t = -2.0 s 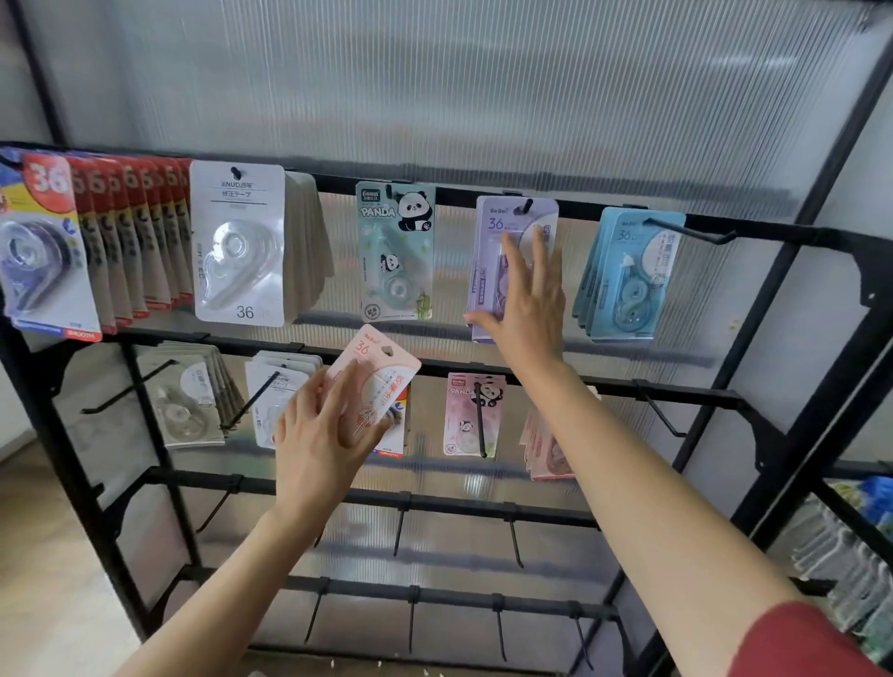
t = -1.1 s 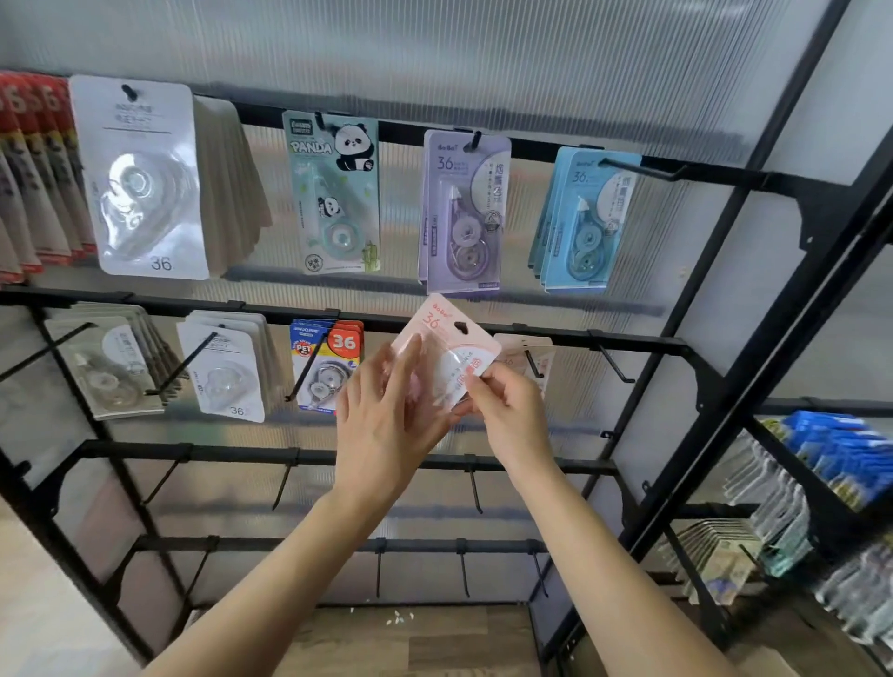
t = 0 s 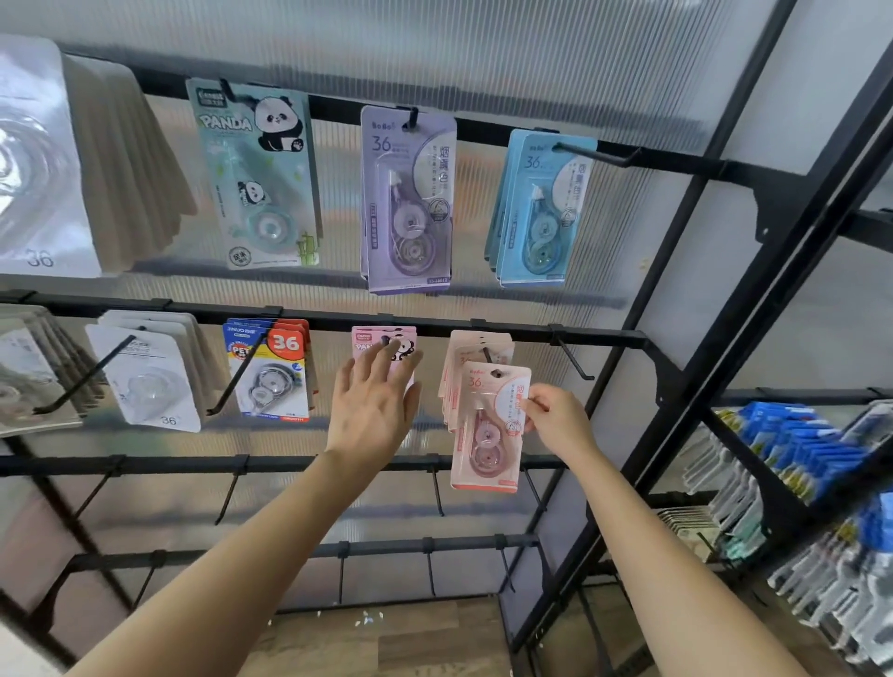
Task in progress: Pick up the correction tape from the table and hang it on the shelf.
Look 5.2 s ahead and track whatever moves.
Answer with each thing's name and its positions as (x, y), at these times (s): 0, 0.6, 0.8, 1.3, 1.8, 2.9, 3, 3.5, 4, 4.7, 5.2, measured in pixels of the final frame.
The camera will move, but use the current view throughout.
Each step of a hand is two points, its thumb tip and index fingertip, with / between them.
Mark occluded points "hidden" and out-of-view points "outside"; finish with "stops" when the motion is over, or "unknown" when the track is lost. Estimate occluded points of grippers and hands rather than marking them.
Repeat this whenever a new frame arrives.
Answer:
peach-pink correction tape pack: (490, 427) (475, 391) stops
left hand: (414, 376)/(414, 344) (414, 378)/(409, 345) (416, 382)/(405, 339) (283, 569)/(256, 496) outside unknown
right hand: (525, 401)/(519, 409) (506, 375)/(518, 363) (501, 404)/(526, 375) (375, 574)/(399, 500) outside unknown

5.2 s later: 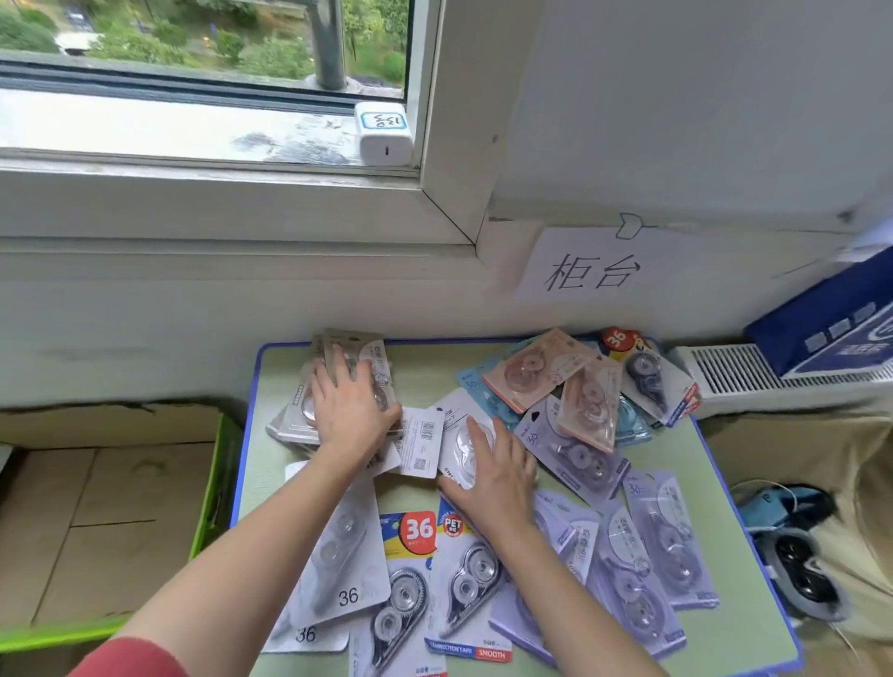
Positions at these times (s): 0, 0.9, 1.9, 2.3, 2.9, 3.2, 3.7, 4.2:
beige correction tape pack: (359, 384) (399, 431) outside outside hidden hidden hidden hidden
white correction tape pack: (467, 440) (529, 492) outside outside hidden hidden hidden hidden
left hand: (399, 400)/(362, 352) (433, 460)/(402, 418) outside outside unknown
right hand: (438, 470)/(472, 411) (507, 524)/(551, 461) outside outside unknown

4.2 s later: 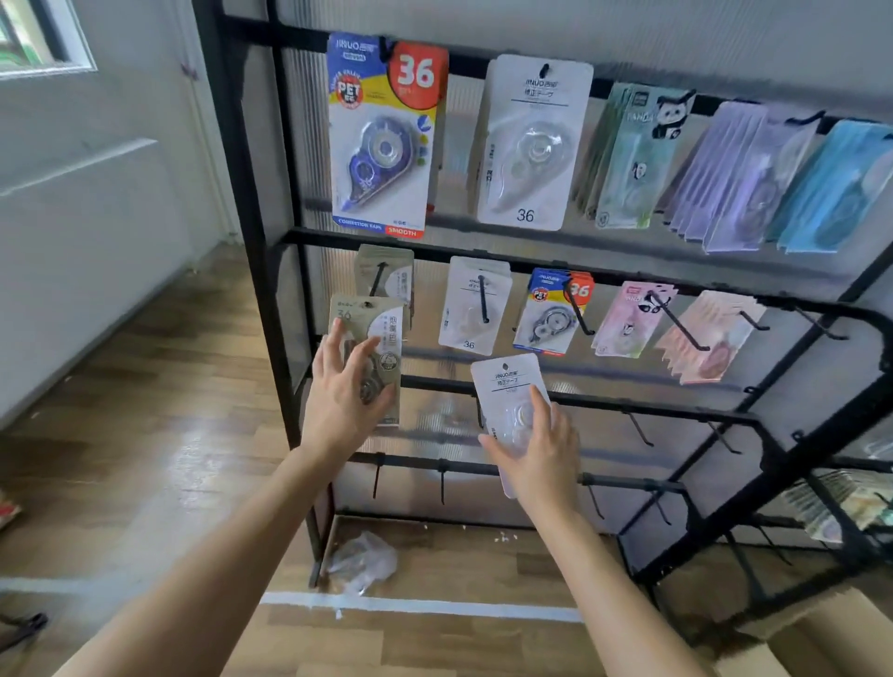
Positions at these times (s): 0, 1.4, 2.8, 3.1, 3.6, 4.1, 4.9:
beige correction tape pack: (366, 360) (386, 300) (390, 300) (390, 300) (390, 300) (390, 300) hidden
white correction tape pack: (513, 419) (528, 393) (484, 329) (480, 310) (479, 312) (479, 312) hidden
left hand: (394, 383)/(375, 337) (389, 358)/(384, 310) (405, 307)/(398, 260) (397, 308)/(391, 267) (397, 320)/(396, 268) (84, 662)/(23, 590) unknown
right hand: (482, 435)/(533, 387) (500, 406)/(546, 365) (452, 347)/(499, 305) (448, 326)/(496, 286) (438, 378)/(466, 336) (210, 579)/(233, 494) unknown

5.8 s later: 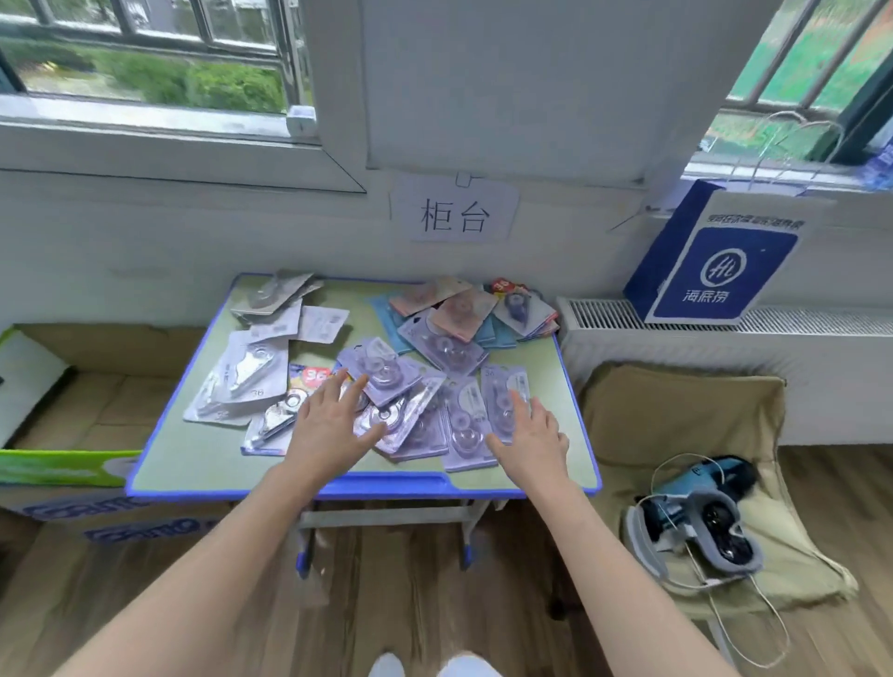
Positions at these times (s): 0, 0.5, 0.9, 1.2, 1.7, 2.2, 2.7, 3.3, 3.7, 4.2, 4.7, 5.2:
purple correction tape pack: (507, 399) (507, 399) (507, 399) (507, 399) (505, 405) (519, 432) (519, 436) (556, 536) outside outside hidden hidden
pink panda correction tape pack: (276, 321) (276, 321) (276, 321) (283, 320) (317, 334) (338, 365) (338, 356) (388, 432) (486, 606) outside hidden hidden
left hand: (382, 416)/(362, 366) (342, 351)/(315, 316) (313, 334)/(286, 310) (302, 327)/(289, 313) (332, 346)/(316, 326) (363, 389)/(329, 354) (359, 381)/(332, 351) (401, 470)/(376, 420) (502, 662)/(475, 579) outside unknown
right hand: (486, 430)/(514, 386) (476, 392)/(501, 364) (469, 375)/(488, 373) (466, 365)/(486, 377) (473, 390)/(494, 374) (484, 431)/(515, 399) (490, 433)/(515, 402) (529, 536)/(555, 500) outside outside unknown

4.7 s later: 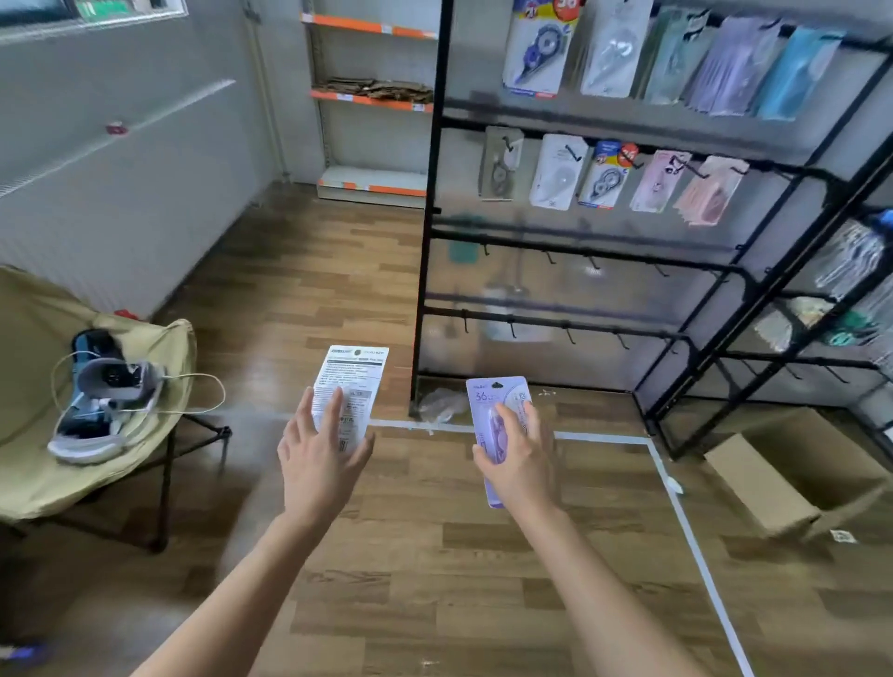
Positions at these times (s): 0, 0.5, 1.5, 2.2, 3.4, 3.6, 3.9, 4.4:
purple correction tape pack: (504, 437) (622, 351) (725, 161) (725, 91) (713, 88) stops
pink panda correction tape pack: (346, 399) (531, 278) (691, 108) (739, 49) (798, 47) (791, 49) (784, 54) (773, 62)
left hand: (369, 431)/(336, 384) (525, 319)/(504, 277) (675, 152)/(666, 113) (723, 88)/(700, 55) (763, 99)/(753, 66) (758, 102)/(749, 71) (717, 107)/(731, 96) (708, 111)/(721, 106)
right hand: (476, 443)/(497, 404) (613, 340)/(636, 311) (730, 138)/(760, 112) (744, 73)/(771, 43) (767, 70)/(737, 57) (740, 72)/(745, 47) (744, 70)/(762, 46) (729, 115)/(733, 101)

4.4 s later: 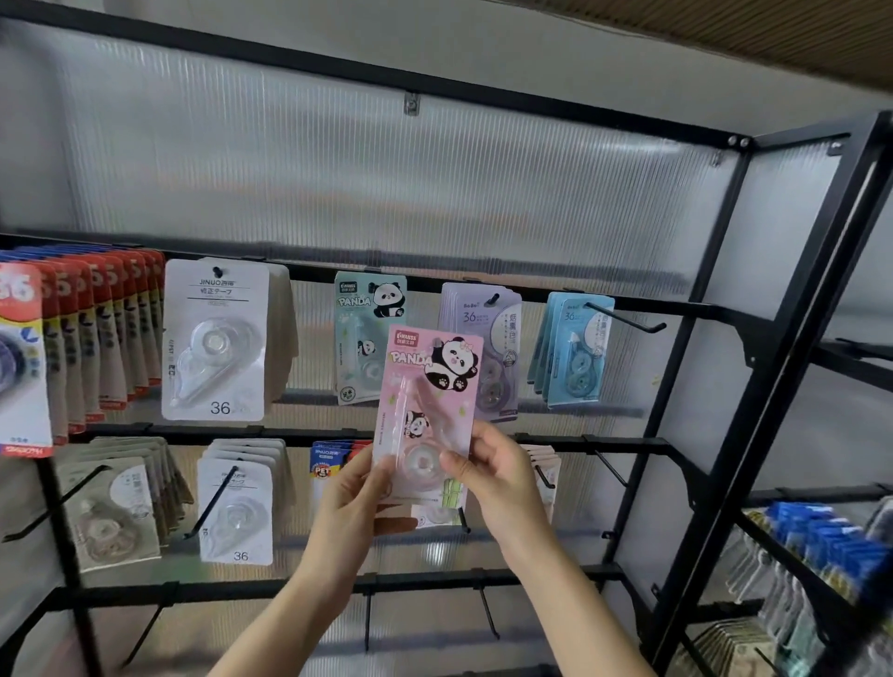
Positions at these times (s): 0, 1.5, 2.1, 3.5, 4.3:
pink panda correction tape pack: (426, 417) (479, 559) (447, 491) (442, 598) hidden
left hand: (392, 458)/(414, 447) (365, 492)/(360, 460) (372, 493)/(366, 477) outside unknown
right hand: (437, 459)/(439, 434) (471, 596)/(471, 584) (448, 521)/(462, 505) outside unknown

